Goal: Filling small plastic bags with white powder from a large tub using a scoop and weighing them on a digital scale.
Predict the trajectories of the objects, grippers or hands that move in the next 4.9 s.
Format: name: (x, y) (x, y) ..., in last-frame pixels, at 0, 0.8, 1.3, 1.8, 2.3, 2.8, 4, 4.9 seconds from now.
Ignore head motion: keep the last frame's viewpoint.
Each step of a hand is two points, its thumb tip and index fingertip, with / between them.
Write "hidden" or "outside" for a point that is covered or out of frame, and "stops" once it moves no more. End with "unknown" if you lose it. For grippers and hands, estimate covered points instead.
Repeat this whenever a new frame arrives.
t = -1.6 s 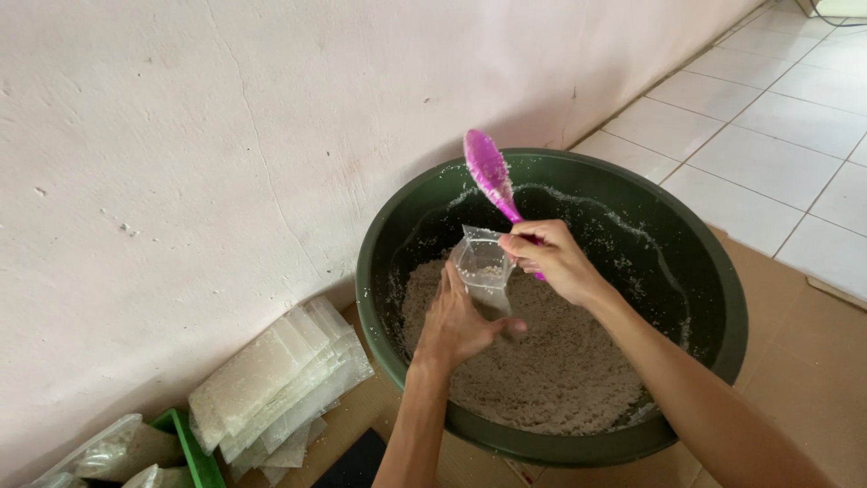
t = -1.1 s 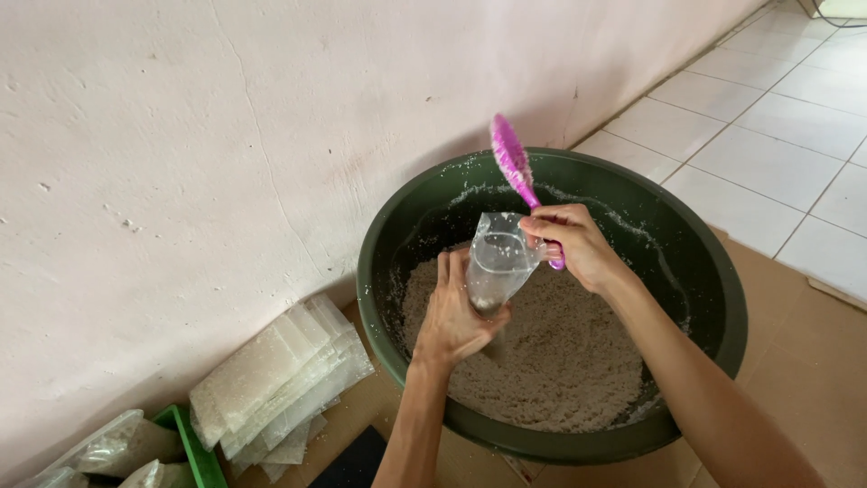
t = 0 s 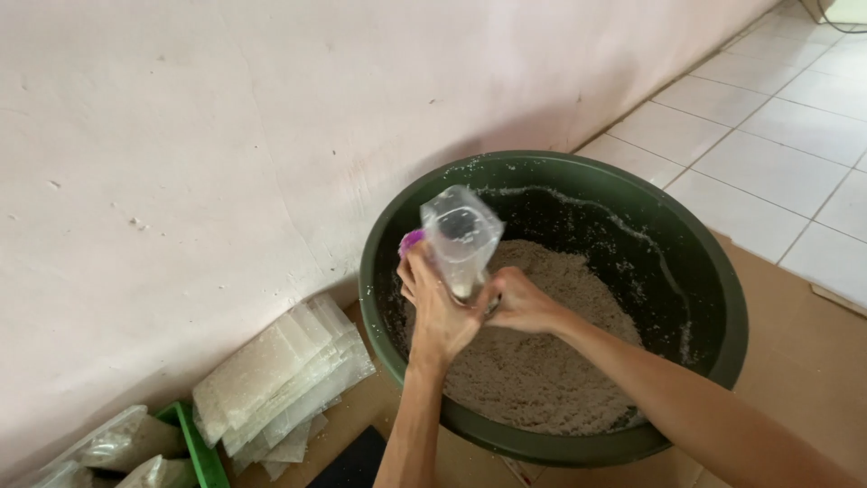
pink plastic scoop: (413, 243) (435, 226) (512, 310) (507, 326) (531, 345) (562, 275) (544, 190) (517, 331)
clear plastic zip bag: (461, 251) (453, 242) (442, 241) (460, 241) (483, 248) (487, 250) (486, 247) (474, 243)
left hand: (495, 290)/(434, 234) (487, 277)/(414, 225) (486, 266)/(418, 236) (483, 274)/(429, 243) (487, 287)/(442, 252) (493, 291)/(449, 255) (489, 288)/(452, 257) (477, 283)/(439, 254)
right hand: (470, 315)/(479, 318) (481, 312)/(488, 306) (531, 304)/(535, 305) (521, 316)/(529, 316) (532, 332)/(534, 332) (590, 276)/(598, 290) (581, 187)/(584, 202) (517, 327)/(535, 327)

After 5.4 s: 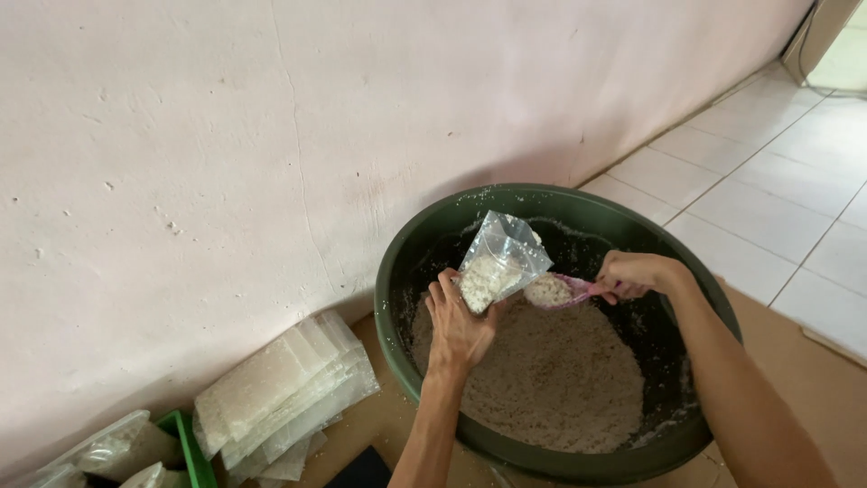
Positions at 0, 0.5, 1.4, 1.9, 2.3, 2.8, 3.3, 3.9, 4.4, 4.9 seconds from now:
pink plastic scoop: (573, 290) (596, 207) (579, 227) (556, 204) (578, 197) (550, 282) (537, 369) (626, 256) (549, 235) (531, 206)
right hand: (597, 291)/(615, 300) (625, 209)/(665, 223) (607, 223)/(624, 231) (594, 202)/(610, 205) (617, 194)/(640, 200) (566, 273)/(577, 279) (540, 365)/(561, 359) (671, 257)/(685, 275) (587, 222)/(589, 227) (582, 191)/(594, 201)

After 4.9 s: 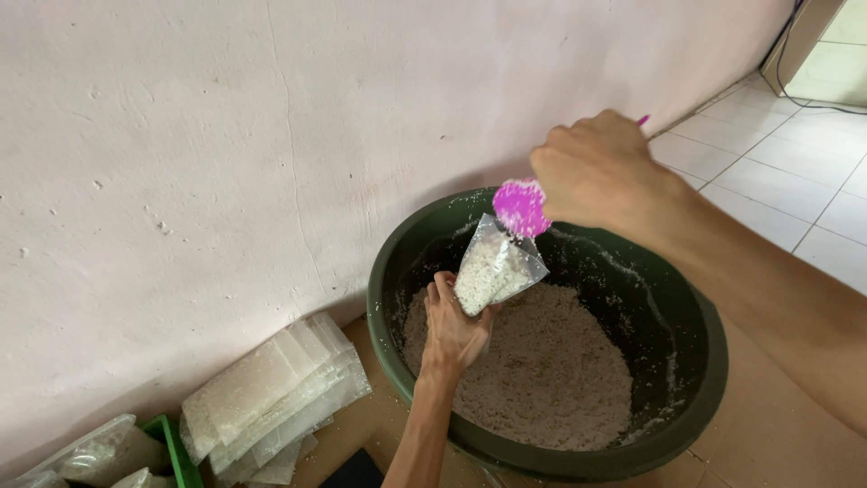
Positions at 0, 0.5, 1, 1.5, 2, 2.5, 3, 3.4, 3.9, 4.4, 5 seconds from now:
pink plastic scoop: (528, 206) (512, 316) (514, 368) (613, 245) (535, 242) (569, 187) (535, 347) stops
clear plastic zip bag: (493, 268) (489, 264) (488, 262) (493, 264) (502, 274) (496, 265) (496, 261) (493, 261) (490, 260) (501, 274) (492, 295)
left hand: (491, 310)/(460, 281) (484, 304)/(450, 281) (483, 300)/(451, 281) (486, 307)/(455, 282) (490, 312)/(462, 282) (490, 308)/(460, 280) (491, 304)/(460, 277) (483, 299)/(452, 278) (482, 300)/(451, 280) (540, 336)/(486, 276) (472, 277)/(454, 257)
right hand: (574, 195)/(585, 204) (523, 307)/(524, 302) (537, 349)/(544, 354) (654, 247)/(681, 261) (573, 227)/(571, 230) (608, 194)/(634, 199) (565, 259)/(553, 269) (530, 241)/(526, 243) (560, 292)/(546, 265) (497, 263)/(504, 213) (473, 292)/(489, 256)

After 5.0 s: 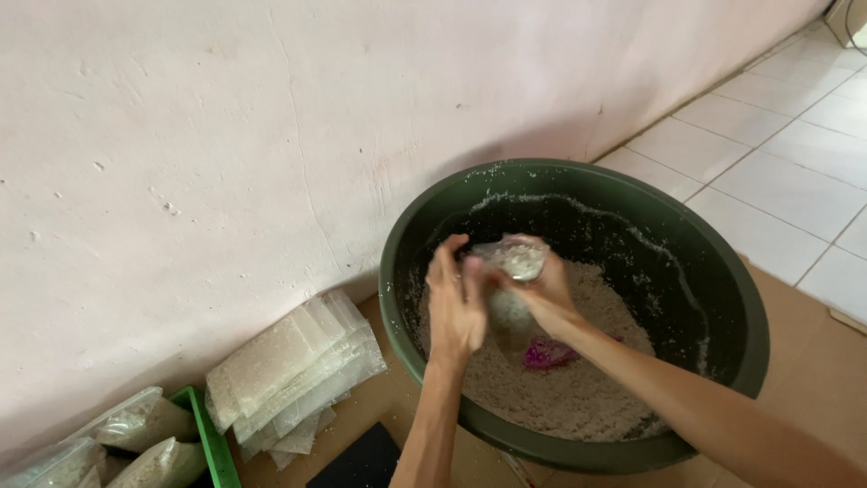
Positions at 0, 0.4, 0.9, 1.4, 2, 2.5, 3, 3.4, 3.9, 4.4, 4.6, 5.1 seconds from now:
clear plastic zip bag: (509, 282) (480, 326) (492, 294) (488, 325) (493, 259) (514, 254) (501, 316) (502, 331) (508, 294) (369, 399) (347, 464) outside
left hand: (486, 266)/(468, 243) (447, 260)/(444, 253) (468, 259)/(455, 260) (480, 264)/(466, 270) (507, 323)/(459, 262) (533, 299)/(496, 251) (486, 338)/(478, 299) (479, 326)/(480, 307) (471, 288)/(475, 288) (283, 402)/(303, 411) (271, 483)/outside outside
right hand: (489, 278)/(507, 239) (467, 351)/(458, 296) (484, 314)/(475, 276) (468, 351)/(471, 298) (493, 279)/(501, 244) (515, 320)/(514, 238) (516, 347)/(498, 295) (505, 351)/(483, 300) (514, 314)/(493, 266) (369, 440)/(346, 362) outside/(324, 434) outside

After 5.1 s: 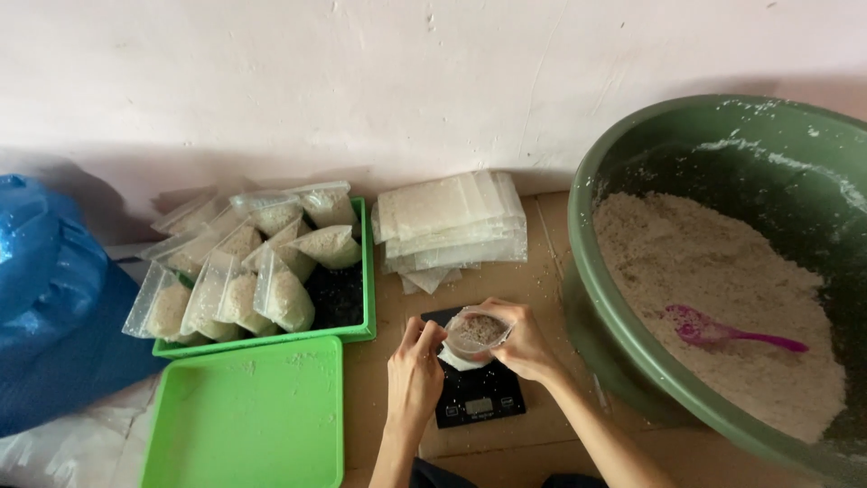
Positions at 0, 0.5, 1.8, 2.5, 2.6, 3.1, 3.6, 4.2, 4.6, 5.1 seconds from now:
clear plastic zip bag: (473, 338) (465, 341) (490, 341) (471, 354) (472, 354) (470, 345) (470, 344) (479, 389) (473, 358) (472, 352)
left hand: (426, 345)/(439, 343) (429, 350)/(434, 347) (459, 374)/(459, 352) (438, 376)/(440, 359) (440, 377)/(443, 357) (439, 376)/(442, 354) (444, 374)/(445, 354) (464, 380)/(450, 355) (445, 368)/(449, 354) (445, 369)/(446, 356)
right hand: (476, 348)/(461, 318) (470, 374)/(460, 317) (478, 378)/(488, 344) (464, 362)/(467, 334) (466, 374)/(471, 333) (480, 381)/(476, 326) (478, 380)/(479, 339) (472, 364)/(468, 340) (466, 361)/(465, 330) (469, 379)/(476, 330)

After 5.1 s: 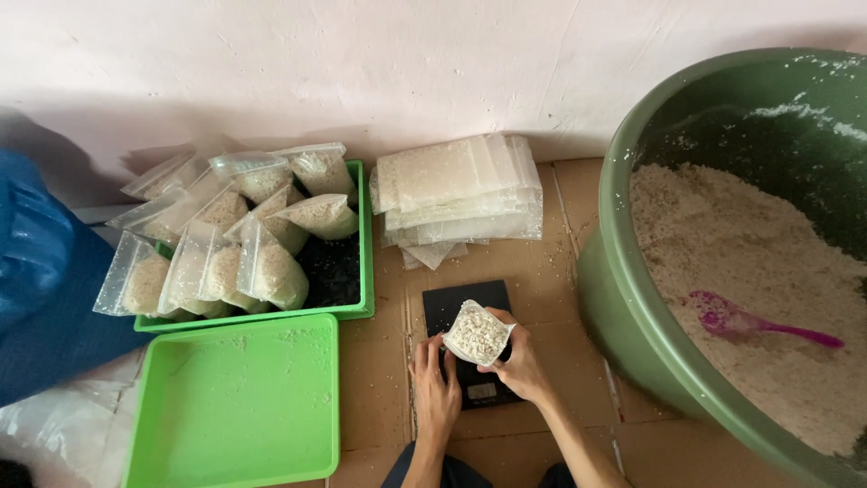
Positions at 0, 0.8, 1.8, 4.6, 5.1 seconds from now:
pink plastic scoop: (749, 321) (749, 321) (749, 321) (725, 283) (723, 292)
right hand: (472, 365)/(482, 312) (479, 368)/(488, 312) (524, 368)/(511, 307) (741, 287)/(751, 291) (743, 293)/(746, 292)

